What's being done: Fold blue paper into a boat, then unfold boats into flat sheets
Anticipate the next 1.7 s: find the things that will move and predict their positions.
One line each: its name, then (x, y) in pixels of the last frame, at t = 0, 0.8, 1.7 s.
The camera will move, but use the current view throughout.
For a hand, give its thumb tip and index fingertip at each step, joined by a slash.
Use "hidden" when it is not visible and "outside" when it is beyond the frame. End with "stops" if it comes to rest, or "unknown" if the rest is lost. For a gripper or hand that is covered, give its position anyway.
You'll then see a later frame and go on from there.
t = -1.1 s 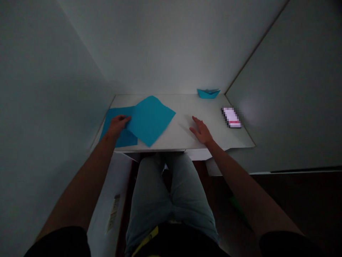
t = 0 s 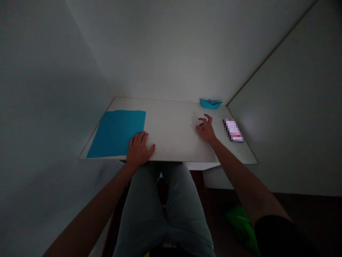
blue paper boat: (211, 104) (208, 106) (189, 129)
right hand: (195, 125)/(197, 119) (210, 112)/(211, 107) (188, 132)/(185, 133)

